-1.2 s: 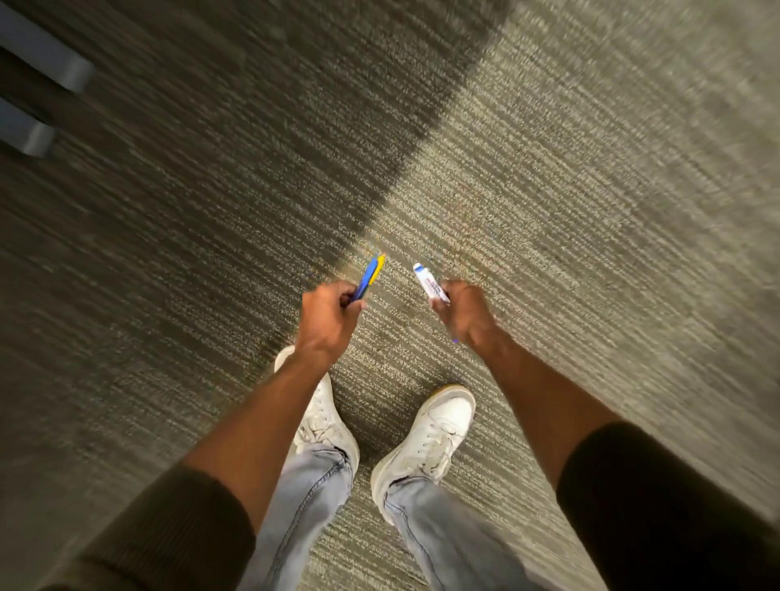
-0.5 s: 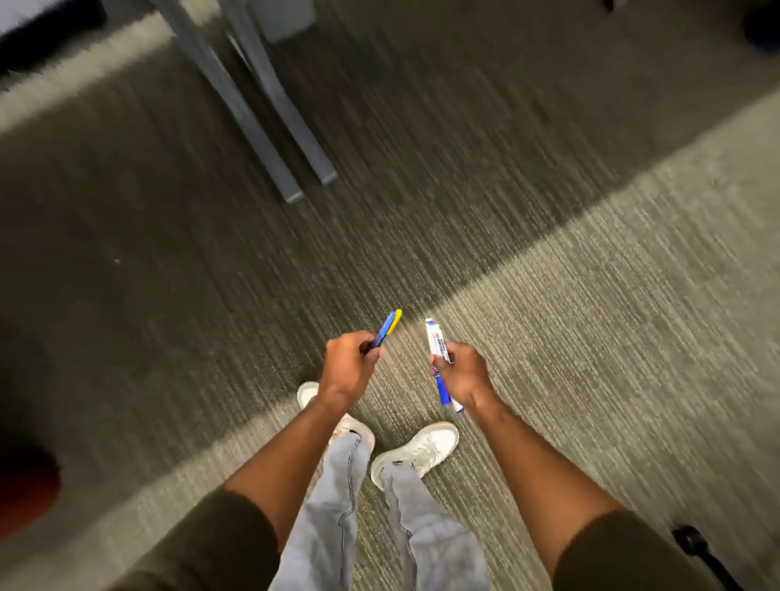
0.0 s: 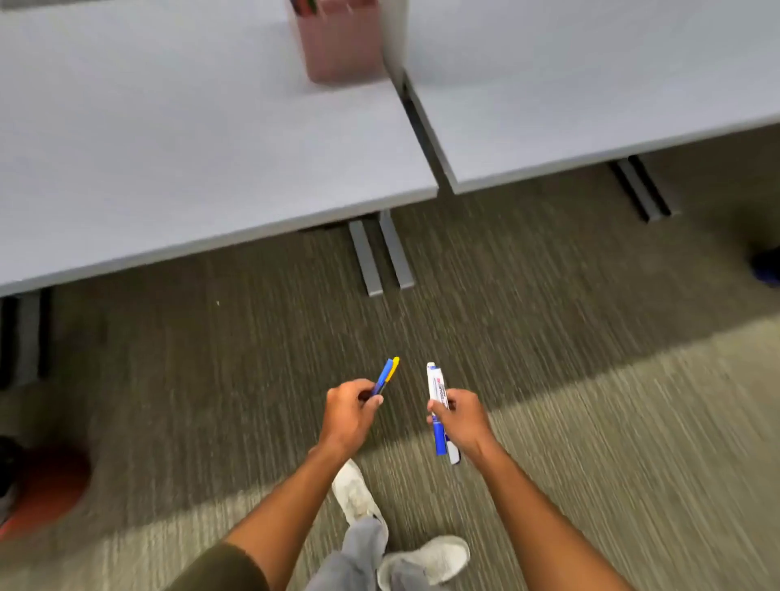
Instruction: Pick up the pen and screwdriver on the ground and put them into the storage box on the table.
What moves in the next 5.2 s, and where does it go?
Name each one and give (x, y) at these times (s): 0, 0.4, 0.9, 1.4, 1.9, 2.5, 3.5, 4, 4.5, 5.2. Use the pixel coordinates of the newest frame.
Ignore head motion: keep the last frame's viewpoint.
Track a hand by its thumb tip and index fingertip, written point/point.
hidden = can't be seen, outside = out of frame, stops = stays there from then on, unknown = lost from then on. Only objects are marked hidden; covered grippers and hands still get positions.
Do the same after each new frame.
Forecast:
blue pen and yellow screwdriver bunch: (383, 379) (295, 284) (181, 172) (178, 83) (193, 64) outside outside outside outside (301, 9)
pair of white markers with blue caps: (441, 411) (350, 290) (277, 144) (249, 84) (248, 87) outside outside outside outside outside
left hand: (379, 401)/(380, 402) (290, 307)/(292, 299) (178, 189)/(178, 184) (169, 93)/(169, 87) (175, 68)/(177, 65) outside outside outside outside outside
right hand: (433, 406)/(431, 414) (335, 283)/(334, 288) (264, 126)/(277, 95) (244, 70)/(229, 69) (247, 77)/(230, 76) outside outside outside outside outside

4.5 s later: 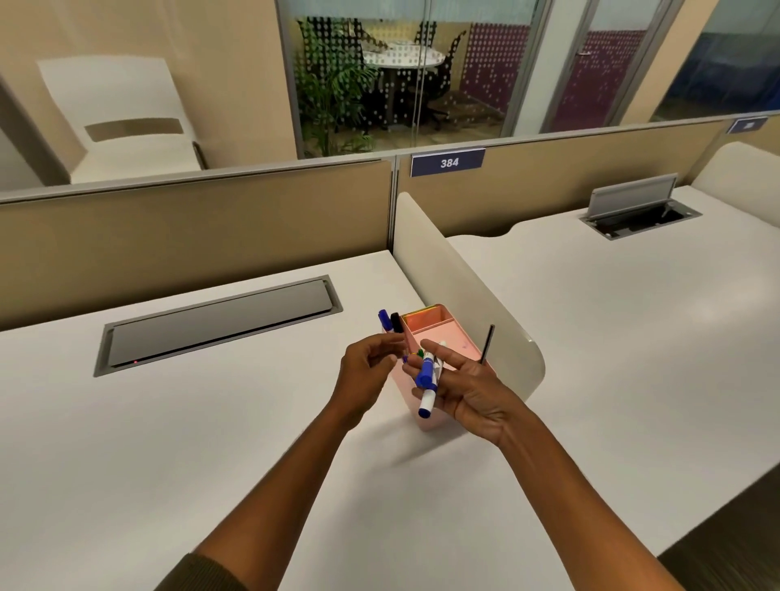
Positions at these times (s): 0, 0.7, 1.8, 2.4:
pair of white markers with blue caps: (428, 380) (449, 331) (410, 319) (400, 335)
left hand: (390, 360)/(401, 338) (382, 366)/(371, 350) (376, 440)/(349, 406) (376, 439)/(350, 405)
right hand: (423, 380)/(418, 347) (436, 321)/(437, 331) (397, 321)/(408, 322) (387, 336)/(397, 327)

